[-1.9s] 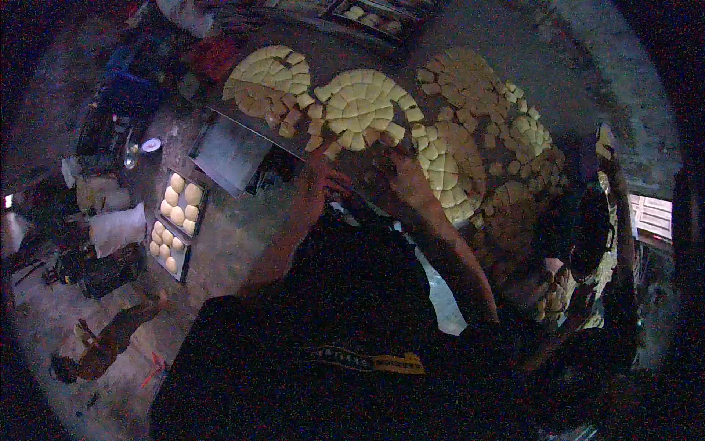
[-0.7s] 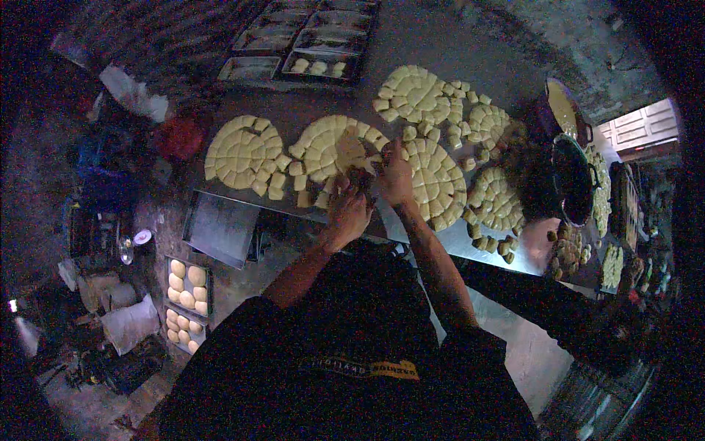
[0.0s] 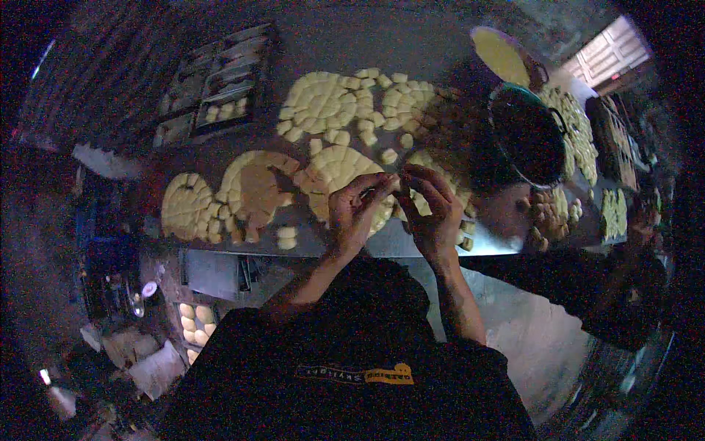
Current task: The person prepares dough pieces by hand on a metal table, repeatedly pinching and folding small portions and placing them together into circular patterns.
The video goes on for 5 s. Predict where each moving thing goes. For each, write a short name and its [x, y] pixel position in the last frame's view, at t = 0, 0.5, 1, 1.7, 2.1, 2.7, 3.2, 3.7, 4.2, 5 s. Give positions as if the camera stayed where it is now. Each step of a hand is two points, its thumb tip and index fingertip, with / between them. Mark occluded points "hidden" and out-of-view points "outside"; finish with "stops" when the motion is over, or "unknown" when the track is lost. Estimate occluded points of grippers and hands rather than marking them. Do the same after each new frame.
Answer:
small pale dough piece: [395, 183] [440, 232] hidden hidden [338, 206] [305, 239] [338, 225] [364, 237] hidden hidden
left hand: [387, 187]/[387, 172] [453, 256]/[465, 211] [423, 219]/[379, 153] [382, 219]/[377, 184] [327, 221]/[328, 203] [300, 228]/[312, 219] [338, 221]/[340, 215] [373, 243]/[369, 225] [320, 245]/[320, 232] [300, 244]/[292, 221]
right hand: [401, 194]/[407, 167] [438, 238]/[439, 223] [513, 147]/[511, 143] [509, 127]/[506, 130] [343, 196]/[340, 191] [325, 251]/[313, 243] [366, 214]/[365, 201] [376, 240]/[369, 231] [343, 270]/[321, 256] [309, 226]/[300, 206]

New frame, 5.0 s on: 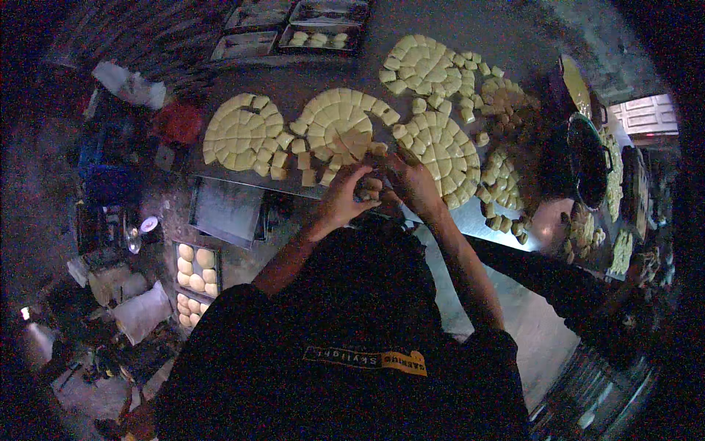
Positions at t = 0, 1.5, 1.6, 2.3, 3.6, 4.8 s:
small pale dough piece: [378, 149] [538, 208] [539, 193] hidden [410, 174] [457, 198]
left hand: [374, 201]/[371, 173] [548, 205]/[544, 146] [545, 198]/[536, 136] [368, 214]/[350, 188] [397, 179]/[398, 164] [465, 217]/[451, 186]
right hand: [387, 184]/[383, 161] [551, 203]/[540, 208] [554, 190]/[543, 196] [559, 81]/[561, 80] [428, 197]/[415, 168] [464, 207]/[462, 194]

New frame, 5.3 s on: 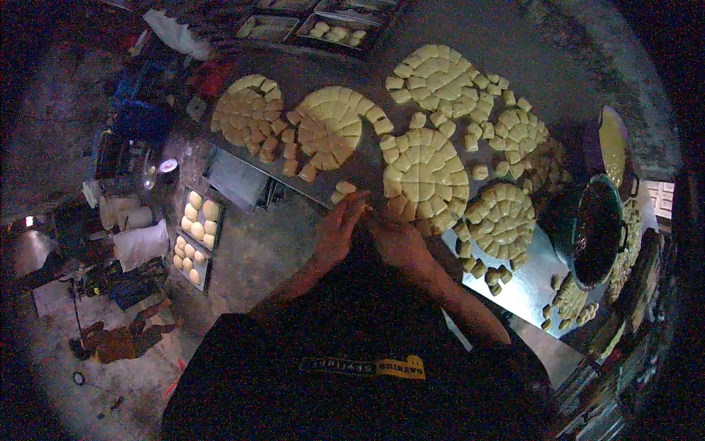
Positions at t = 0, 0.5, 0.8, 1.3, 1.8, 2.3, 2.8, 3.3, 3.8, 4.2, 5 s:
small pale dough piece: hidden hidden [331, 176] [307, 211] [407, 216] [440, 289] [435, 261] [431, 238] [427, 219] [403, 212] [434, 216]
left hand: [357, 212]/[356, 197] [300, 175]/[308, 163] [278, 171]/[286, 160] [293, 187]/[299, 177] [405, 237]/[418, 209] [478, 286]/[505, 253] [472, 248]/[464, 167] [454, 252]/[464, 200] [402, 211]/[412, 198] [382, 198]/[397, 187] [424, 205]/[429, 198]
right hand: [377, 233]/[369, 217] [364, 208]/[366, 188] [344, 196]/[339, 180] [312, 217]/[311, 199] [402, 228]/[416, 209] [453, 292]/[449, 280] [569, 226]/[565, 237] [584, 222]/[576, 234] [457, 208]/[443, 203] [427, 207]/[418, 197] [442, 236]/[448, 222]

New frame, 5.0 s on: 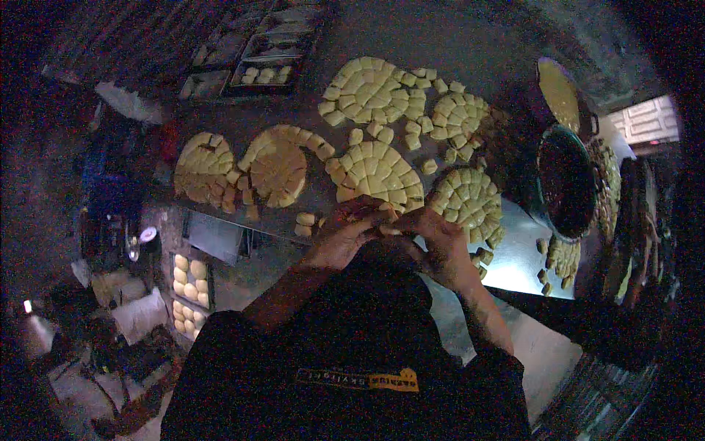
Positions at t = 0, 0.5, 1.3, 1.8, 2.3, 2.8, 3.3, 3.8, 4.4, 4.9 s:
small pale dough piece: [389, 222] [373, 219] hidden hidden hidden hidden [283, 221] stops
small pale dough piece: hidden hidden hidden [284, 197] [281, 210] [294, 225] [360, 226] [443, 228] hidden hidden
left hand: [378, 215]/[383, 206] [369, 219]/[364, 207] [329, 242]/[335, 232] [243, 215]/[259, 200] [221, 227]/[233, 216] [271, 219]/[275, 210] [421, 264]/[432, 231] [452, 196]/[447, 163] [326, 245]/[281, 204] [312, 234]/[292, 196]
right hand: [401, 239]/[401, 224] [387, 229]/[378, 212] [331, 260]/[324, 245] [302, 227]/[295, 214] [281, 224]/[272, 212] [280, 228]/[271, 212] [406, 246]/[420, 221] [482, 221]/[471, 217] [525, 85]/[520, 71] [542, 91]/[542, 92]

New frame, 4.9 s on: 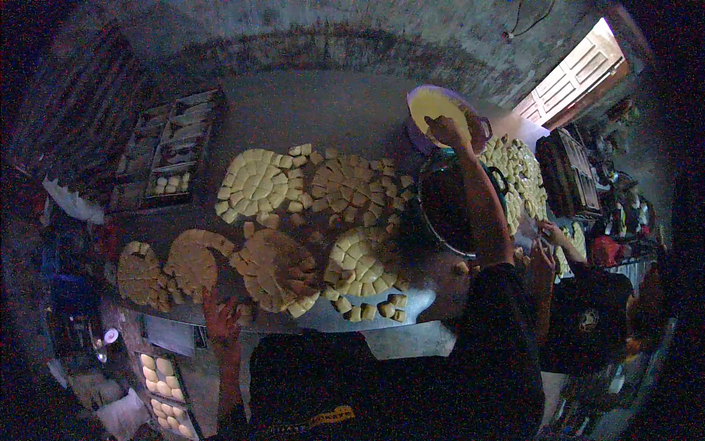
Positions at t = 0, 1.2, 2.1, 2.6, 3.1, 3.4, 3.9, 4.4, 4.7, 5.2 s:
small pale dough piece: [245, 320] [245, 320] [245, 320] [245, 320] hidden hidden hidden [233, 314] [208, 286] [174, 239]
small pale dough piece: [244, 310] [244, 310] [244, 310] [244, 310] [244, 310] [241, 309] [235, 307] [230, 306] [205, 277] [171, 232]
small pale dough piece: [211, 313] [211, 313] [211, 313] [211, 313] [211, 313] [217, 312] [215, 314] [214, 315] [189, 285] [156, 237]
small pale dough piece: hidden [249, 307] [276, 307] [280, 320] [224, 315] [217, 298] [213, 303] [209, 308] [183, 277] [150, 229]
small oval dough bun: [226, 309] [226, 309] [226, 309] [226, 309] [226, 309] [224, 308] [221, 307] [219, 307] [193, 278] [160, 232]
small oval dough bun: [227, 318] [227, 318] [227, 318] [227, 318] [227, 318] [227, 318] [223, 318] [220, 318] [194, 288] [161, 240]
left hand: [229, 321]/[210, 291] [247, 306]/[242, 291] [273, 301]/[277, 293] [295, 327]/[286, 305] [231, 320]/[235, 310] [223, 319]/[216, 300] [231, 330]/[230, 319] [195, 334]/[192, 324] [216, 382]/[214, 376] [230, 387]/[232, 383]
right hand: [425, 122]/[429, 121] [268, 310]/[253, 290] [294, 306]/[281, 293] [289, 326]/[286, 317] [249, 341]/[230, 330] [222, 300]/[225, 292] [224, 306]/[220, 296] [242, 320]/[222, 304] [217, 322]/[200, 310] [222, 303]/[218, 295]

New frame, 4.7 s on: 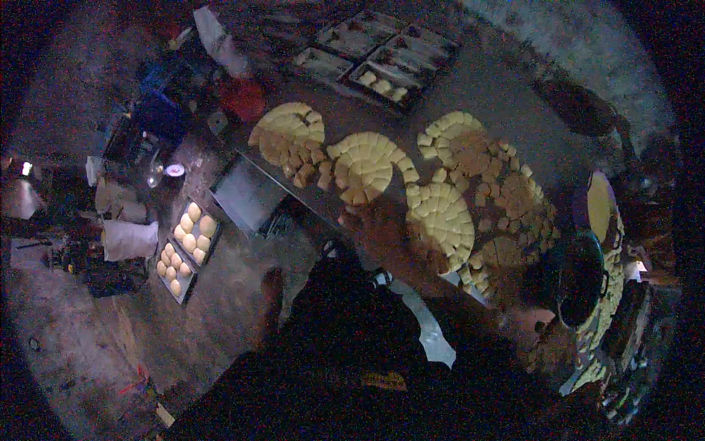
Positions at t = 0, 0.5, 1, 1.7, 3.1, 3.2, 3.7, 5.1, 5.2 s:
small pale dough piece: [360, 191] [352, 129] [345, 81] hidden [332, 73] stops
small pale dough piece: [368, 183] [358, 124] [350, 77] hidden [337, 68] stops
small pale dough piece: [341, 177] [333, 115] [326, 68] hidden [310, 63] stops
small pale dough piece: [344, 166] [333, 104] [325, 59] hidden [315, 58] stops
small oval dough bun: [354, 174] [344, 114] [335, 68] hidden [326, 63] stops
small oval dough bun: [350, 184] [341, 122] [333, 75] hidden [321, 68] stops
small pale dough piece: hidden hidden hidden hidden [323, 164] [331, 166] [458, 255] hidden hidden
left hand: [271, 274]/[271, 268] [271, 286]/[273, 284] [250, 235]/[253, 232] [246, 261]/[251, 262] [257, 128]/[266, 126] [313, 141]/[317, 135] [449, 246]/[457, 241] [432, 236]/[428, 203] [428, 231]/[426, 202]
right hand: [349, 228]/[345, 208] [356, 215]/[352, 205] [330, 66]/[339, 57] [353, 90]/[342, 76] [321, 179]/[333, 167] [331, 203]/[338, 189] [460, 262]/[479, 252] [549, 278]/[552, 270] [551, 280]/[553, 272]

